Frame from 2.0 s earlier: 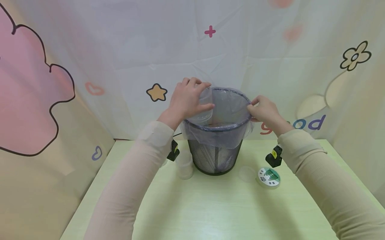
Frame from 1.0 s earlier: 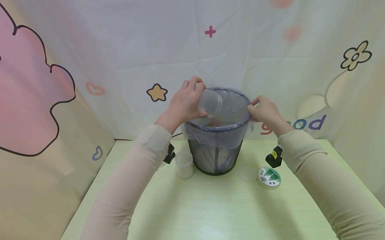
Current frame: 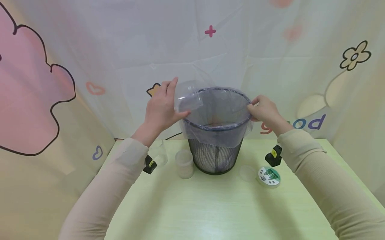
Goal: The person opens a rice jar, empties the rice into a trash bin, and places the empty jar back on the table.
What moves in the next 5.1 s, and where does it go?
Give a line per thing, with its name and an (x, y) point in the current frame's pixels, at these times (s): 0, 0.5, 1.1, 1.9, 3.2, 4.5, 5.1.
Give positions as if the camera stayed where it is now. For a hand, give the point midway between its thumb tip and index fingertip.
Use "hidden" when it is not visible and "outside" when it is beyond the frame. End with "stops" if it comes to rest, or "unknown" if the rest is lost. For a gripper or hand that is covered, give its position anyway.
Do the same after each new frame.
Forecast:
wide clear plastic jar: (188, 97) (170, 100) (154, 121) (149, 150) (157, 170) stops
left hand: (185, 97) (170, 102) (155, 124) (151, 152) (158, 170) (157, 161) (171, 165)

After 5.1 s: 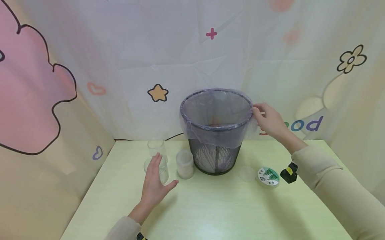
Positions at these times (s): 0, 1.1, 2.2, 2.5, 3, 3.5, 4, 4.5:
small clear rice jar: (185, 165) (185, 165) (185, 165) (185, 164) (185, 164) (187, 167) (193, 171) (205, 175)
clear rice jar lid: (185, 157) (185, 157) (184, 157) (184, 157) (184, 157) (186, 160) (194, 164) (206, 168)
left hand: (171, 165) (182, 166) (186, 160) (187, 161) (188, 162) (190, 165) (196, 170) (207, 173)
right hand: (250, 108) (253, 146) (244, 162) (242, 165) (236, 170) (230, 171) (226, 168) (220, 164)

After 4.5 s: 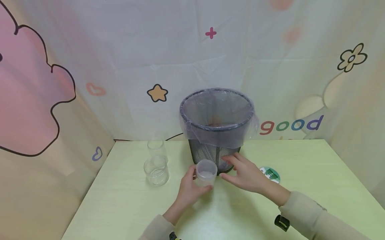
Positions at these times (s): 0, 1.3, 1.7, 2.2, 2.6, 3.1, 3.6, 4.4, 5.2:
small clear rice jar: (206, 175) (212, 180) stops
clear rice jar lid: (206, 168) (215, 170) (215, 171) (215, 172) stops
left hand: (208, 173) (217, 175) stops
right hand: (221, 164) (210, 169) (209, 170) (209, 172) (210, 174) (207, 170) (208, 171) (210, 176) (207, 172)

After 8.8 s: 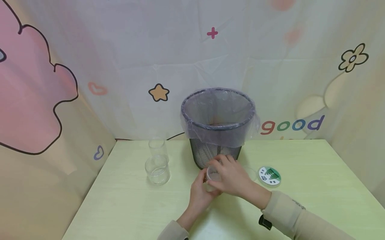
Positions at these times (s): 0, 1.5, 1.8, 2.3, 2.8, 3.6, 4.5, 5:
small clear rice jar: (212, 181) (211, 181) (209, 180) (205, 178) (201, 179) stops
clear rice jar lid: (215, 173) (214, 176) (215, 175) (223, 174) (228, 179) (233, 185) (236, 182) (237, 181)
left hand: (217, 175) (215, 174) (212, 175) (206, 174) (203, 175) (202, 177) stops
right hand: (208, 170) (211, 173) (211, 173) (216, 171) (222, 175) (228, 181) stops

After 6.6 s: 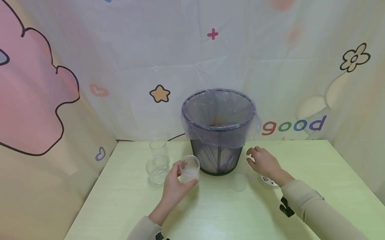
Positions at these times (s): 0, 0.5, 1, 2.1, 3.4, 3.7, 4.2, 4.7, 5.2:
small clear rice jar: (189, 170) (183, 162) (175, 154) (168, 137) (164, 117) (164, 110) (169, 100) (180, 93) (195, 89)
left hand: (192, 167) (186, 159) (179, 152) (172, 136) (168, 116) (168, 112) (173, 102) (181, 96) (193, 93)
right hand: (245, 155) (252, 146) (258, 134) (259, 111) (251, 107) stops

